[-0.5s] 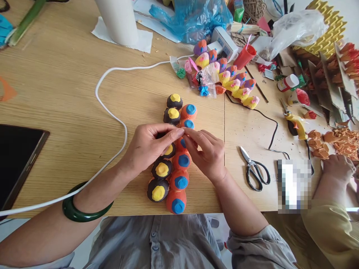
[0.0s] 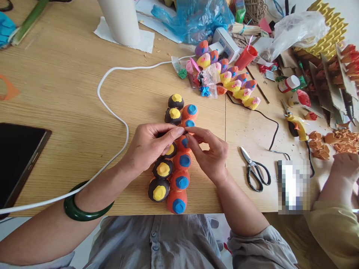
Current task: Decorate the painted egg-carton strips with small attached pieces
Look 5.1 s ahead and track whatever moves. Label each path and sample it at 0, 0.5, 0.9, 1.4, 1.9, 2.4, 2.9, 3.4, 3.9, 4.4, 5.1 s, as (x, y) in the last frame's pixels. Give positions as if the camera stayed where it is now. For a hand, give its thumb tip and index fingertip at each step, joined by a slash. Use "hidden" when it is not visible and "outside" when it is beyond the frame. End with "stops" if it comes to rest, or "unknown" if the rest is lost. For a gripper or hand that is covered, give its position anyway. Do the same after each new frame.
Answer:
black egg-carton strip with yellow tops: (169, 149) (169, 149) (169, 149) (169, 149) (169, 149) (169, 149) (169, 149) (169, 149) (169, 149) (170, 141) (133, 137)
small black clay piece: (186, 132) (190, 131) (187, 132) (186, 132) (186, 131) (187, 131) (187, 131) (189, 130) (200, 112) stops
left hand: (184, 128)/(181, 140) (187, 136)/(188, 133) (186, 135)/(186, 132) (186, 135)/(186, 134) (185, 132)/(185, 135) (184, 131)/(185, 135) (184, 129)/(184, 135) (181, 128)/(185, 132) (167, 111)/(173, 114) (182, 119)/(176, 108) (153, 102)/(152, 93)
right hand: (187, 136)/(183, 131) (191, 132)/(188, 130) (189, 132)/(186, 132) (187, 134)/(185, 134) (191, 131)/(185, 130) (190, 130)/(189, 133) (189, 129)/(190, 134) (192, 125)/(192, 130) (202, 108)/(201, 114) (202, 112)/(201, 118) (202, 111)/(201, 118)

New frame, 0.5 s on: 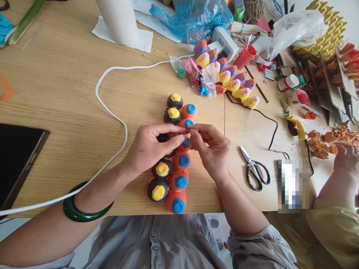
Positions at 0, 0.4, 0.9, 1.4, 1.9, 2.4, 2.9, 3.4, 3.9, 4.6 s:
black egg-carton strip with yellow tops: (167, 150) (167, 150) (167, 150) (167, 150) (167, 150) (167, 150) (167, 150) (167, 150) (169, 140) (131, 137)
small black clay piece: (188, 131) (186, 132) (185, 132) (185, 130) (186, 130) (186, 130) (188, 130) (199, 112) stops
left hand: (186, 135)/(187, 133) (185, 134)/(185, 132) (185, 134)/(185, 134) (184, 131)/(184, 135) (183, 130)/(184, 135) (182, 129)/(183, 134) (180, 127)/(184, 132) (166, 111)/(172, 114) (181, 119)/(175, 108) (152, 101)/(151, 92)
right hand: (190, 131)/(186, 129) (187, 132)/(184, 132) (186, 134)/(184, 134) (189, 131)/(184, 129) (188, 129)/(188, 132) (188, 128)/(189, 134) (190, 125)/(191, 130) (201, 108)/(200, 113) (201, 111)/(200, 117) (201, 110)/(200, 117)

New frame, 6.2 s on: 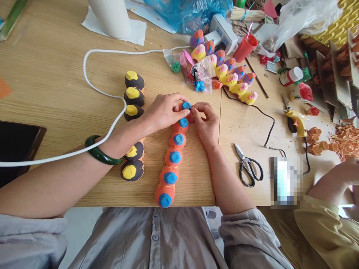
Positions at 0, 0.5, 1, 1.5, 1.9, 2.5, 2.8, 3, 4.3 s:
black egg-carton strip with yellow tops: (134, 121) (134, 121) (134, 121) (134, 121) (134, 121) (134, 126) (134, 115) (129, 105) hidden
left hand: (186, 112)/(188, 103) (186, 112)/(187, 105) (186, 111)/(186, 105) (186, 114)/(189, 105) (177, 108)/(180, 99) (142, 165)/(148, 153) (136, 150)/(143, 144) (134, 133)/(141, 130) unknown
right hand: (191, 106)/(191, 111) (195, 105)/(193, 109) (201, 115)/(188, 112) (203, 118)/(192, 111) (203, 118)/(195, 109) (194, 110)/(195, 102) (197, 106)/(197, 100) (199, 119)/(200, 108) (165, 123)/(154, 103)

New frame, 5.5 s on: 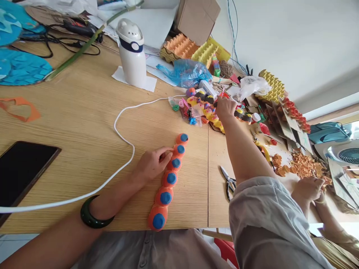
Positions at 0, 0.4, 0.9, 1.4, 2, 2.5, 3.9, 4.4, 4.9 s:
black egg-carton strip with yellow tops: (219, 105) (211, 110) stops
orange egg-carton strip with blue tops: (173, 172) (173, 172) (173, 172) (172, 169) (168, 163) stops
left hand: (172, 153)/(174, 152) (171, 152)/(174, 151) (172, 151)/(173, 149) (173, 153)/(173, 141) (162, 128)/(174, 131) (171, 138)/(178, 139) (177, 149)/(173, 159) stops
right hand: (220, 104)/(218, 101) (211, 112)/(215, 101) (219, 107)/(215, 106) (179, 156)/(178, 157) (182, 148)/(178, 142) (174, 154)/(168, 150) (177, 155)/(177, 151) (178, 155)/(176, 155) (178, 155)/(176, 154)

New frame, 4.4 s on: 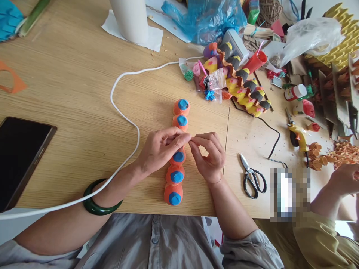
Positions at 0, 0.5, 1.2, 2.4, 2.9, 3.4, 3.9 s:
small black clay piece: (190, 139) (189, 139) (189, 139) (195, 135) (198, 137) (194, 137) (192, 138)
left hand: (191, 135)/(184, 147) (191, 134)/(184, 147) (192, 135)/(186, 146) (180, 127)/(183, 128) (183, 132)/(187, 131) (194, 140)/(197, 136) (190, 135)/(190, 138)
right hand: (190, 142)/(188, 142) (190, 142)/(188, 141) (189, 142)/(187, 141) (199, 134)/(194, 141) stops

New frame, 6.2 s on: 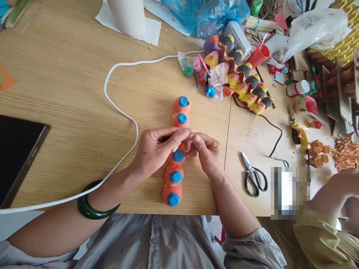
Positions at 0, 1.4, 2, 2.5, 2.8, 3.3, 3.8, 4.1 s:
small black clay piece: (190, 134) (183, 125) hidden hidden hidden hidden hidden (185, 128)
black clay lump: (164, 139) (159, 131) hidden hidden hidden hidden hidden (162, 136)
left hand: (188, 131)/(192, 138) (181, 123)/(184, 122) (185, 135)/(193, 129) (185, 138)/(194, 131) (184, 133)/(190, 127) (184, 136)/(191, 127) (185, 136)/(191, 127) (186, 128)/(187, 129)
right hand: (193, 134)/(186, 148) (210, 124)/(172, 129) (210, 124)/(171, 130) (208, 123)/(171, 129) (209, 123)/(173, 128) (206, 123)/(171, 128) (206, 123)/(171, 129) (204, 127)/(174, 128)

